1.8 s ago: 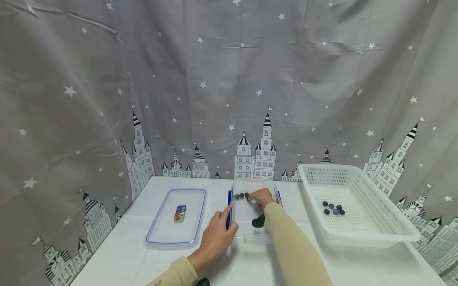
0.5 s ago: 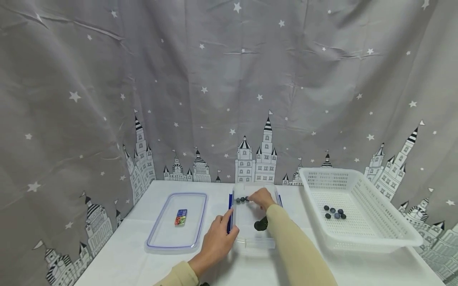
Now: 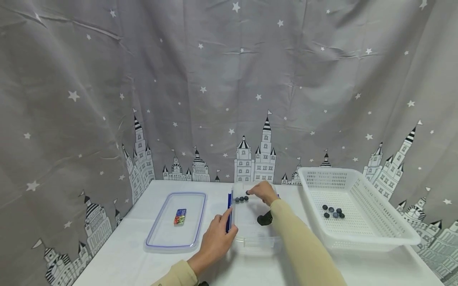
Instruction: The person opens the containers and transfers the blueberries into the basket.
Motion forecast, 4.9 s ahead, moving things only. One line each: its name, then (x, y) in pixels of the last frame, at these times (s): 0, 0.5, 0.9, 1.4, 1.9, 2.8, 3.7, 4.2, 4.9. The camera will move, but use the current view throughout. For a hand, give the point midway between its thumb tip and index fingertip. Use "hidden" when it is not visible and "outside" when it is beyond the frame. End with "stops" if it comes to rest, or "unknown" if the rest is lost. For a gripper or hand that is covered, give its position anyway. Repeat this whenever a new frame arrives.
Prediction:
blueberry: (248, 193) (252, 182) (266, 173) (289, 171) (308, 176) (325, 199) (324, 205) stops
right hand: (241, 192) (244, 181) (259, 171) (282, 170) (301, 175) (319, 201) (320, 206) (304, 188) (281, 177)

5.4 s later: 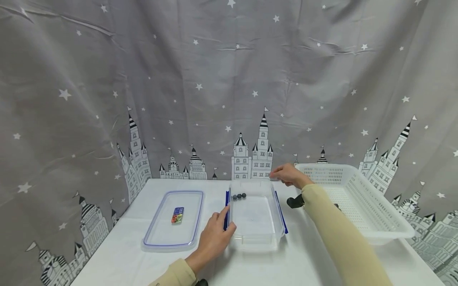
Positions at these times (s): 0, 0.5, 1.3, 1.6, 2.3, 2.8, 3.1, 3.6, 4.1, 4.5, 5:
right hand: (261, 176) (245, 183) (234, 190) (234, 192) (235, 196) (237, 199) (236, 199) (235, 197) stops

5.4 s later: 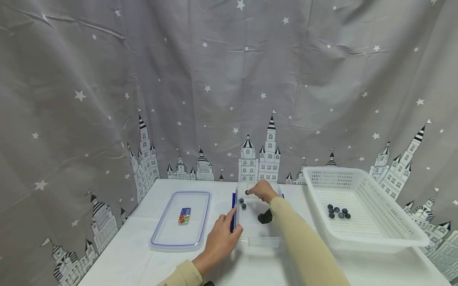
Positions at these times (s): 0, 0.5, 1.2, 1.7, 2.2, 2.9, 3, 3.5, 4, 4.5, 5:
blueberry: (248, 192) (257, 187) (275, 182) (294, 179) (310, 180) (330, 193) (332, 197) (338, 208) stops
right hand: (242, 194) (249, 188) (269, 184) (286, 181) (303, 181) (326, 195) (328, 198) (335, 207) (333, 208) (314, 193) (292, 182)

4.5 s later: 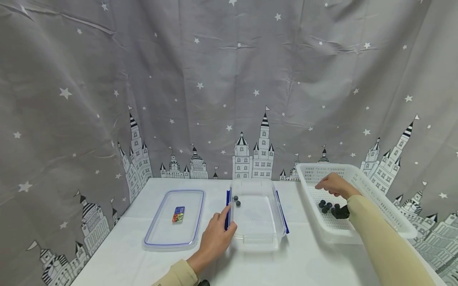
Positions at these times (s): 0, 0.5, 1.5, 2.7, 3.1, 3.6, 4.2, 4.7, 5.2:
blueberry: (238, 203) (238, 203) (238, 203) (238, 203) (238, 203) (238, 203) (238, 204) (238, 202) (244, 194)
right hand: (307, 189) (286, 179) (250, 181) (234, 195) (232, 200) (232, 204) (232, 204) (231, 202) (235, 195)

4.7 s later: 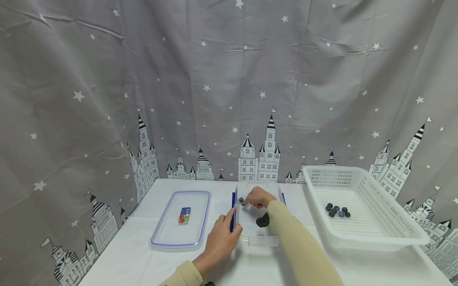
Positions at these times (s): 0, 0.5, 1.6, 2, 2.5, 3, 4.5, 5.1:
blueberry: (244, 203) (249, 196) (277, 182) (290, 179) (311, 182) (323, 189) (330, 205) hidden
right hand: (236, 204) (241, 196) (268, 182) (283, 179) (303, 182) (314, 190) (322, 202) (294, 184)

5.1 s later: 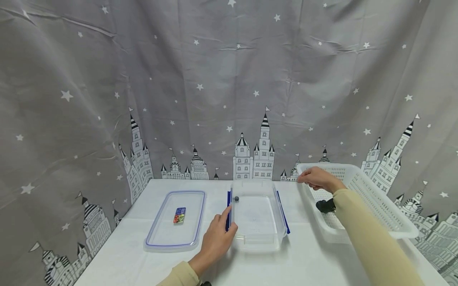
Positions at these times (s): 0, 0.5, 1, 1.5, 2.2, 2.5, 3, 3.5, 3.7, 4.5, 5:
blueberry: (236, 199) (236, 199) (236, 199) (236, 199) (236, 199) (236, 199) (237, 199) (237, 199) (237, 198) (239, 198) (248, 193)
right hand: (288, 182) (266, 181) (249, 181) (239, 189) (232, 195) (231, 198) (229, 199) (229, 200) (230, 200) (231, 200) (239, 194)

